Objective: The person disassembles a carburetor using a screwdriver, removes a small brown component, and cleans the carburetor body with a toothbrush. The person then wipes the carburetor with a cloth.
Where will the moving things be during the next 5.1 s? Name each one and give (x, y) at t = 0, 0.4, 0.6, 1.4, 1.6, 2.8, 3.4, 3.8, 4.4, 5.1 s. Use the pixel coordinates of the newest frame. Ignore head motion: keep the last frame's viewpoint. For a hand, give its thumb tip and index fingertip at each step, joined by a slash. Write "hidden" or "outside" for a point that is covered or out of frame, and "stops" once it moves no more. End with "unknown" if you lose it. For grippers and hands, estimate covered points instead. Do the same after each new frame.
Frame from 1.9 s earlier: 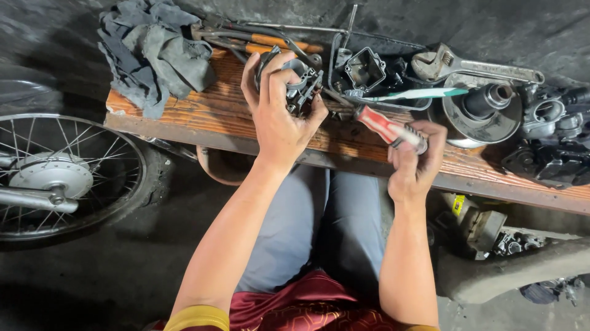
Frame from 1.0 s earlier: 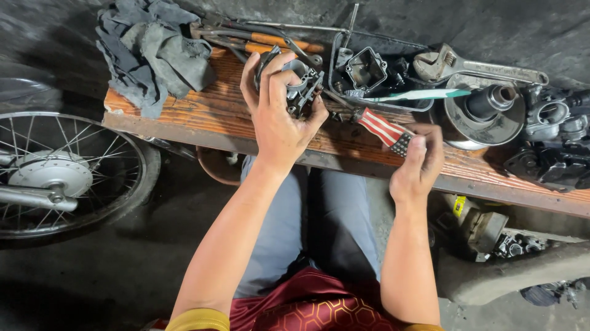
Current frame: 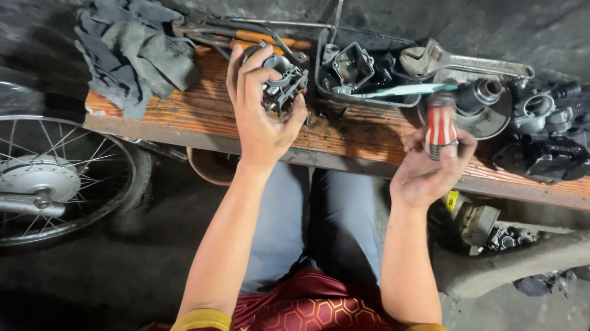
screwdriver with American flag handle: (442, 120) (457, 138) (439, 141) (408, 138) (406, 135) (396, 120) stops
carburetor body with brown float: (277, 81) (275, 80) (274, 80) (270, 77) (270, 76) (258, 62) stops
silver carburetor float bowl: (352, 65) (352, 65) (352, 65) (352, 65) (352, 65) hidden (365, 47) (371, 28) (369, 38) (372, 47)
left hand: (301, 97)/(278, 79) (298, 97)/(272, 71) (298, 99)/(269, 70) (293, 87)/(271, 62) (274, 86)/(266, 56) (365, 83)/(358, 49) (358, 61)/(352, 30) (373, 65)/(364, 5) (368, 72)/(363, 13) (368, 83)/(359, 21)
right hand: (450, 150)/(452, 134) (437, 129)/(442, 123) (415, 139)/(435, 138) (420, 157)/(445, 141) (417, 155)/(436, 151) (438, 153)/(440, 151) (456, 138)/(459, 129) (413, 89)/(411, 74) (406, 98)/(408, 85) (406, 109)/(412, 88)

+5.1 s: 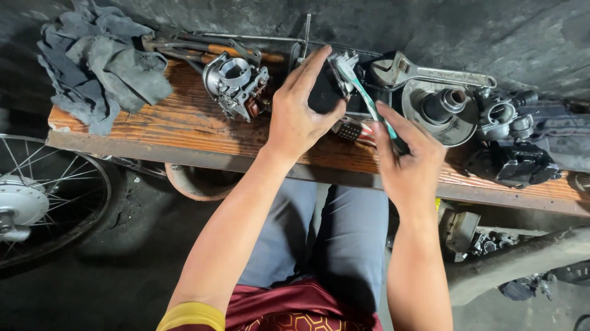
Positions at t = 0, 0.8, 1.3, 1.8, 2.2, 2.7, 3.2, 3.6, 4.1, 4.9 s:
silver carburetor float bowl: (343, 72) (338, 69) (340, 70) (339, 71) (336, 68) (335, 66) (336, 64) (336, 65) (328, 70) (326, 74)
green and white toothbrush: (372, 107) (375, 82) (383, 82) (381, 92) (384, 96) (382, 92) (387, 95) (376, 111) (379, 98) (386, 101)
left hand: (341, 104)/(328, 49) (340, 99)/(324, 49) (344, 99)/(323, 50) (345, 97)/(319, 52) (344, 95)/(317, 49) (344, 94)/(317, 50) (344, 93)/(315, 49) (342, 97)/(320, 49) (339, 95)/(311, 54) (333, 99)/(323, 56)
right hand: (376, 128)/(379, 108) (381, 105)/(383, 85) (388, 105)/(393, 85) (387, 113)/(390, 93) (393, 114)/(396, 95) (390, 111)/(394, 94) (392, 117)/(398, 99) (383, 131)/(389, 113) (381, 123)/(387, 103) (393, 117)/(398, 102)

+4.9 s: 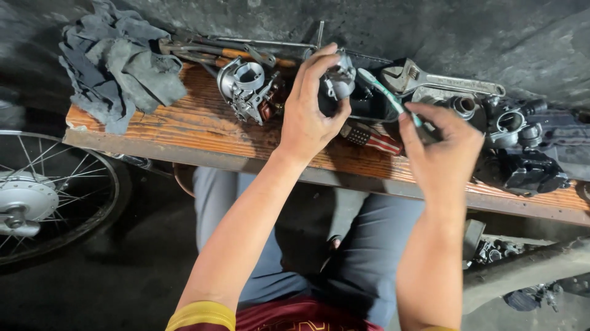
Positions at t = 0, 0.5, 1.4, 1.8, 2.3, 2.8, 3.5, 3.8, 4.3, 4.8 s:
green and white toothbrush: (396, 104) (376, 107) (401, 84) (387, 88) (390, 88) (382, 104) (367, 114) (371, 99) (375, 114) (380, 115)
left hand: (344, 101)/(337, 58) (336, 96)/(326, 62) (333, 104)/(323, 45) (345, 98)/(341, 59) (344, 94)/(329, 71) (345, 97)/(328, 66) (340, 99)/(337, 66) (336, 100)/(336, 65) (338, 99)/(336, 70) (336, 100)/(336, 75)
right hand: (405, 120)/(411, 105) (389, 115)/(391, 103) (406, 97)/(412, 83) (396, 110)/(402, 93) (399, 104)/(401, 97) (390, 115)/(390, 111) (368, 138)/(377, 135) (371, 126)/(379, 120) (379, 136)/(385, 129) (388, 133)/(393, 125)

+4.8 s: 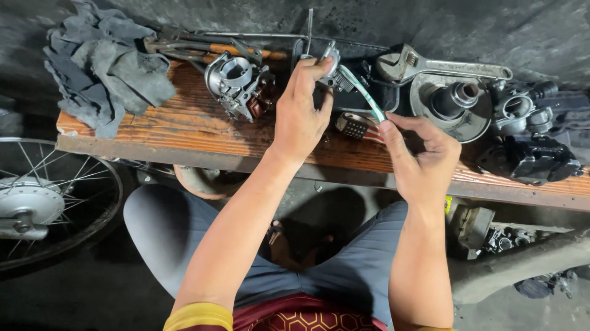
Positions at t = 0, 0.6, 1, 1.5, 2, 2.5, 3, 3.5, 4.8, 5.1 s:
silver carburetor float bowl: (328, 67) (332, 71) (341, 70) (339, 65) (346, 70) (347, 71) (343, 68) (337, 62) (333, 84) (342, 84)
green and white toothbrush: (374, 109) (389, 98) (389, 98) (395, 103) (389, 107) (385, 78) (384, 98) (383, 120) (377, 102) (377, 102)
greenish-gray cloth: (129, 74) (129, 74) (129, 74) (129, 74) (129, 74) (129, 74) (129, 74) (129, 74) (129, 74) (109, 55)
left hand: (329, 95)/(327, 69) (344, 94)/(328, 65) (352, 96)/(325, 56) (353, 90)/(319, 48) (357, 94)/(329, 50) (357, 95)/(330, 50) (356, 93)/(322, 52) (348, 86)/(314, 49) (237, 58)/(218, 25) (140, 69)/(97, 53)
right hand: (384, 126)/(389, 118) (393, 124)/(401, 114) (393, 124)/(401, 117) (398, 126)/(407, 124) (393, 129)/(401, 124) (391, 97)/(398, 90) (380, 125)/(392, 126) (384, 144)/(393, 138) (336, 110)/(353, 67) (339, 111)/(354, 69)

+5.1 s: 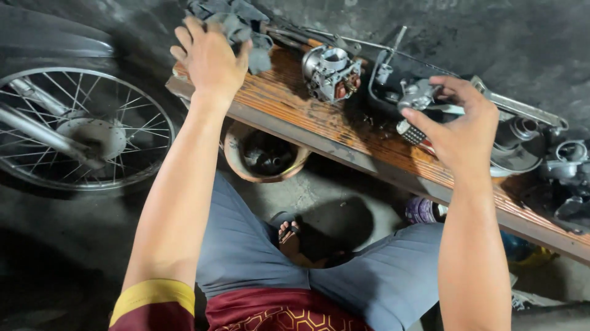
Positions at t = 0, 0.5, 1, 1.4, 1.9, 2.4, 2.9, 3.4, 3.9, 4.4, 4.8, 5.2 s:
silver carburetor float bowl: (418, 94) (422, 97) (420, 167) (407, 170) (430, 173) (409, 164) (386, 165) (389, 155) (398, 161) (405, 171) stops
greenish-gray cloth: (226, 29) (198, 21) (399, 146) (389, 150) (394, 146) (380, 156) (358, 155) (432, 181) (434, 185) (427, 189) (429, 200) (422, 193)
left hand: (244, 46)/(219, 25) (204, 6)/outside (412, 161)/(405, 115) (400, 139)/(404, 139) (380, 128)/(398, 129) (405, 158)/(398, 136) (385, 168)/(373, 131) (389, 169)/(377, 135) (410, 180)/(390, 136) (419, 189)/(405, 148) (419, 187)/(398, 137) (421, 194)/(403, 148)
right hand: (408, 117)/(433, 83) (409, 123)/(442, 83) (404, 180)/(433, 147) (375, 185)/(417, 159) (407, 197)/(457, 169) (393, 185)/(435, 160) (372, 179)/(386, 176) (437, 192)/(459, 181) (445, 189)/(447, 181) (439, 181)/(429, 174) (452, 190)/(445, 193) (429, 189)/(430, 183)

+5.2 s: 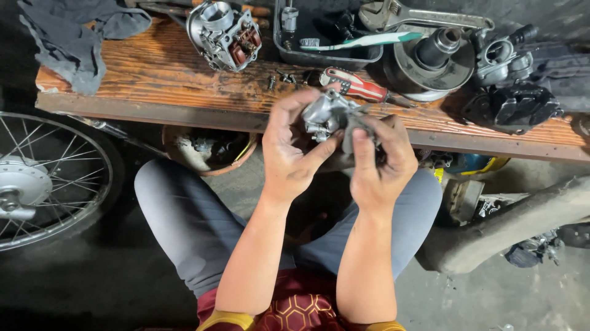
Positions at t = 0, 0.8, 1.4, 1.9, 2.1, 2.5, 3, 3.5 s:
silver carburetor float bowl: (327, 115) (331, 137) (332, 139) (332, 130) (330, 128) (351, 128) (372, 129) (375, 123)
greenish-gray cloth: (355, 135) (354, 143) (362, 138) (379, 138) (377, 132) (366, 109) (344, 128) (344, 139)
left hand: (348, 138)/(317, 93) (334, 156)/(329, 88) (337, 164)/(341, 118) (344, 158)/(312, 92) (341, 150)/(312, 88) (360, 156)/(336, 90) (349, 151)/(351, 103) (373, 150)/(358, 125)
right hand: (358, 129)/(359, 122) (352, 133)/(353, 132) (375, 122)/(374, 114) (404, 118)/(408, 119) (404, 120)/(410, 119) (392, 137)/(371, 97) (395, 120)/(379, 100) (409, 123)/(396, 105)

